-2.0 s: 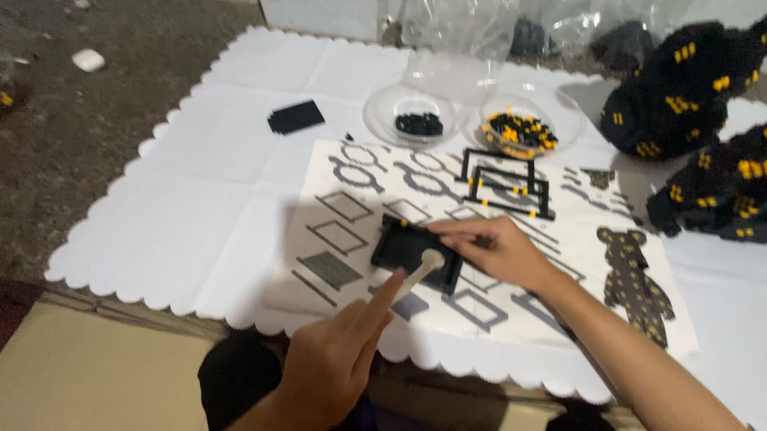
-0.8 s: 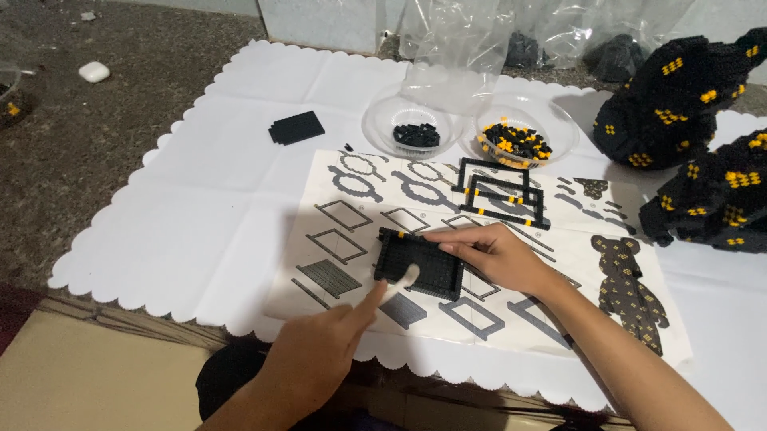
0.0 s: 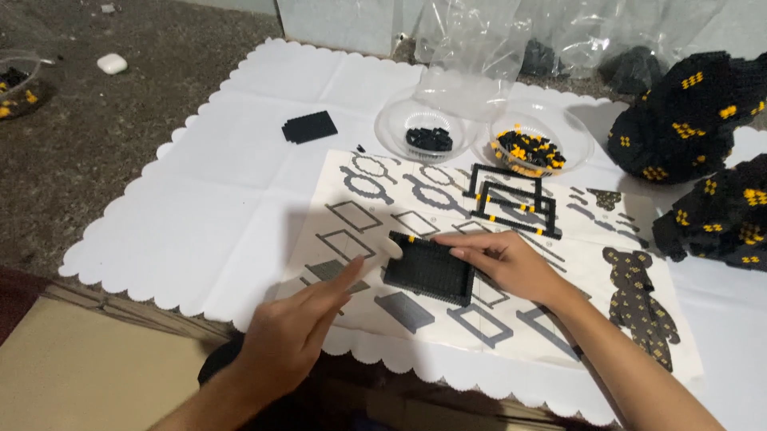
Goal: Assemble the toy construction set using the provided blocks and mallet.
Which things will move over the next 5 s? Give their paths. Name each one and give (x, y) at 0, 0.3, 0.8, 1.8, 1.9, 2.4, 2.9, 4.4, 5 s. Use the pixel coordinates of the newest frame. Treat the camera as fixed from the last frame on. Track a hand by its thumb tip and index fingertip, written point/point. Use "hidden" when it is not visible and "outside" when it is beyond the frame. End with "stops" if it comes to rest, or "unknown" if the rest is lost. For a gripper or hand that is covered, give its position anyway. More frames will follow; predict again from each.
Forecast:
small white mallet: (374, 259) (375, 270) (376, 229) (383, 245) (383, 241) (430, 189) (491, 213) (421, 263) (400, 263)
black brick box with yellow accents: (429, 269) (429, 270) (429, 271) (428, 271) (429, 271) (477, 265) (534, 255) (421, 243) (422, 244)
left hand: (342, 304)/(353, 260) (345, 299)/(364, 265) (352, 255)/(372, 218) (359, 259)/(368, 243) (359, 258)/(367, 244) (450, 277)/(424, 243) (497, 259)/(458, 249) (396, 294)/(399, 269) (372, 294)/(380, 261)
right hand: (456, 254)/(436, 237) (455, 252)/(434, 237) (452, 252)/(433, 233) (453, 250)/(433, 232) (453, 248)/(434, 231) (480, 244)/(468, 220) (528, 213)/(512, 186) (446, 293)/(430, 267) (446, 292)/(429, 264)

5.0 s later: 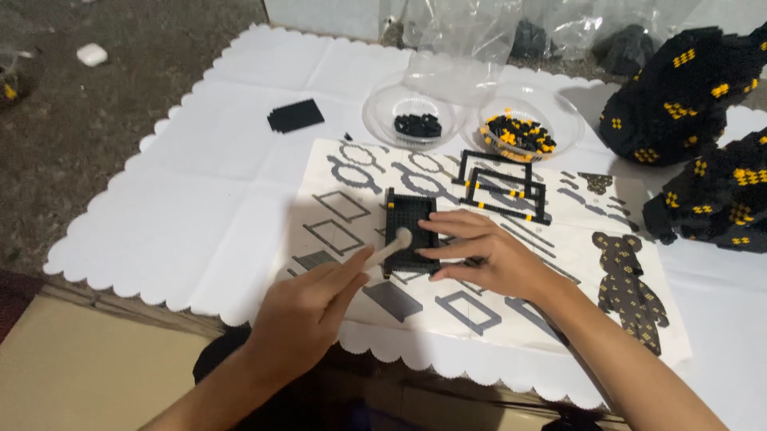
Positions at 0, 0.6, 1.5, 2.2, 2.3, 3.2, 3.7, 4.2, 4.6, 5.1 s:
small white mallet: (386, 251) (402, 237) (404, 237) hidden hidden (339, 214) stops
black brick box with yellow accents: (411, 232) (410, 232) (411, 231) (451, 213) (476, 197) (535, 156) (514, 182) (509, 201) (513, 203) (514, 180)
left hand: (360, 284)/(368, 251) (378, 252)/(369, 264) (370, 249)/(377, 250) (447, 226)/(458, 195) (467, 211)/(479, 175) (477, 206)/(472, 181) (476, 210)/(475, 187) (480, 201)/(485, 173) (486, 206)/(489, 172) (490, 206)/(484, 166)
right hand: (436, 281)/(419, 252) (431, 278)/(425, 207) (428, 284)/(435, 185) (471, 227)/(494, 161) (475, 238)/(510, 162) (512, 231)/(507, 229) (509, 230)/(520, 220) (512, 222)/(545, 205) (514, 219)/(550, 198) (512, 217)/(538, 203)

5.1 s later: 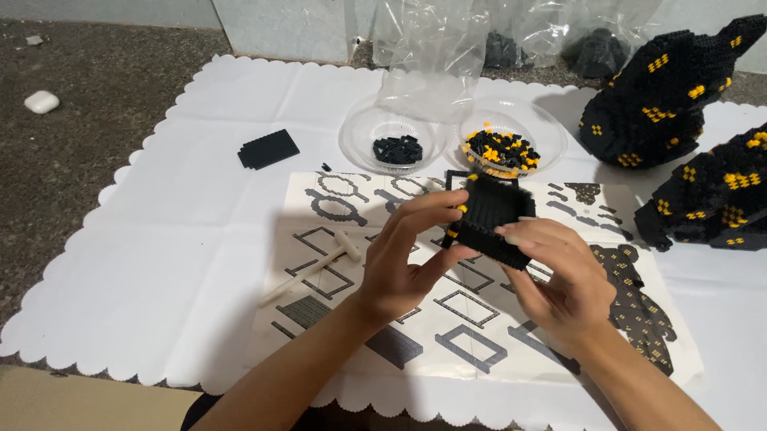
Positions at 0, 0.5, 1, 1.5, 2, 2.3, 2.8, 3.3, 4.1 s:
small white mallet: (314, 268) (314, 268) (314, 268) (314, 268) (321, 267) (370, 274) (431, 306) (410, 311) (330, 276)
black brick box with yellow accents: (491, 219) (495, 205) (469, 232) (392, 265) (389, 278) (390, 279) (387, 276) (388, 275) (390, 267)
left hand: (469, 249)/(458, 210) (474, 264)/(461, 194) (471, 253)/(470, 233) (423, 293)/(425, 289) (311, 277)/(304, 262) (344, 291)/(367, 261) (393, 342)/(413, 298) (376, 358)/(401, 302) (322, 311)/(337, 298)
right hand: (494, 254)/(519, 242) (502, 242)/(515, 238) (488, 232)/(494, 211) (433, 331)/(429, 229) (429, 326)/(422, 245) (427, 321)/(419, 243) (432, 318)/(419, 247) (432, 319)/(422, 244) (430, 305)/(425, 236)

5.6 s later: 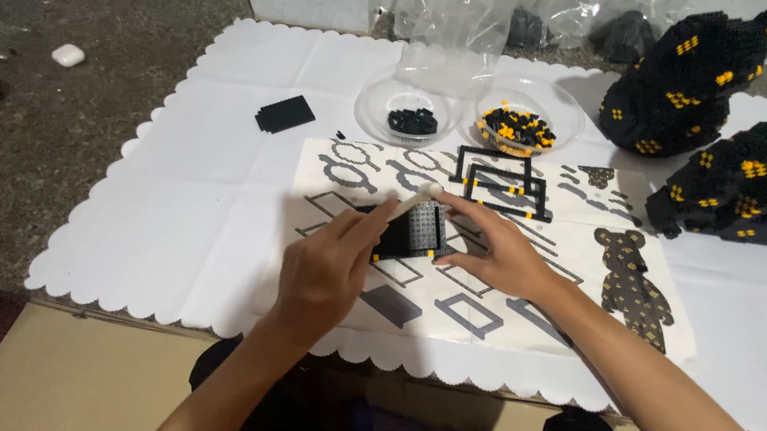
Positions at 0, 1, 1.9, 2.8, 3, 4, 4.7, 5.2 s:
small white mallet: (411, 202) (382, 210) (373, 193) (407, 215) (404, 202) (432, 235) (468, 211) (469, 203)
black brick box with yellow accents: (401, 230) (402, 231) (437, 242) (411, 249) (402, 248) (405, 246) (483, 270) (487, 264)
left hand: (375, 234)/(393, 203) (344, 221)/(353, 214) (379, 246)/(366, 206) (389, 220)/(389, 209) (389, 202)/(389, 193) (393, 254)/(423, 235) (479, 239)/(475, 231) (480, 227)/(473, 221)
right hand: (438, 266)/(438, 197) (443, 262)/(436, 194) (482, 207)/(453, 200) (478, 220)/(466, 215) (468, 243)/(452, 226) (456, 248)/(447, 229) (494, 209)/(493, 202) (513, 199)/(504, 193)

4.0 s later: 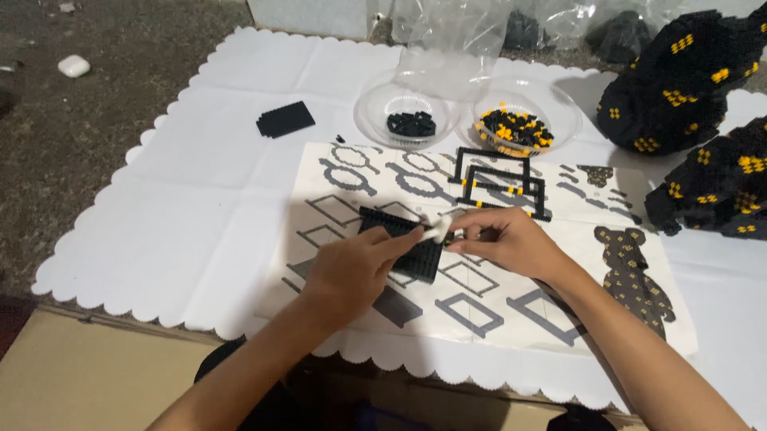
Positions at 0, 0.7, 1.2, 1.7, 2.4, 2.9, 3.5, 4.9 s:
small white mallet: (429, 233) (464, 209) (465, 201) (443, 158) (469, 152) (406, 151) (409, 163) (424, 209)
black brick box with yellow accents: (403, 245) (480, 267) (483, 260) (467, 211) (482, 215) (462, 219) (416, 246) (418, 250)
left hand: (391, 252)/(420, 233) (475, 236)/(471, 229) (475, 224)/(469, 219) (450, 181)/(454, 182) (461, 168)/(464, 168) (400, 174)/(408, 167) (403, 180)/(409, 201) (388, 239)/(418, 207)
right hand: (454, 246)/(444, 227) (489, 206)/(488, 200) (508, 196)/(499, 191) (480, 271)/(482, 166) (483, 253)/(496, 171) (481, 198)/(466, 177) (419, 293)/(448, 189) (417, 278)/(454, 189)

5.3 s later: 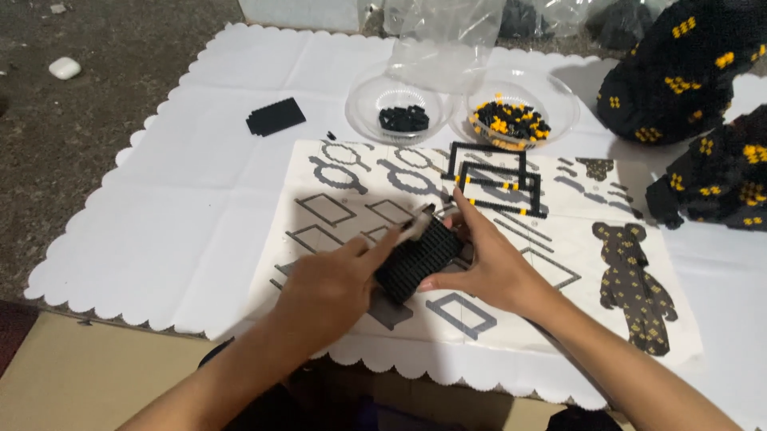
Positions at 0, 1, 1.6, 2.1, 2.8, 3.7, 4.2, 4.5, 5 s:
small white mallet: (410, 231) (424, 218) (431, 203) (387, 245) (389, 196) (420, 206) (435, 227) (443, 239) (440, 200)
black brick box with yellow accents: (418, 257) (419, 259) (417, 257) (416, 254) (432, 232) (482, 228) (494, 220) (482, 227) (474, 222)
left hand: (365, 268)/(402, 228) (385, 251)/(413, 216) (389, 239)/(416, 201) (339, 280)/(369, 241) (375, 219)/(381, 200) (435, 235)/(429, 218) (450, 213)/(466, 248) (430, 203)/(472, 238) (410, 189)/(425, 232)
right hand: (416, 286)/(458, 195) (420, 285)/(460, 197) (418, 286)/(459, 199) (424, 284)/(459, 188) (441, 266)/(485, 156) (516, 236)/(533, 141) (452, 255)/(537, 155) (492, 192)/(497, 155) (502, 197)/(497, 153)

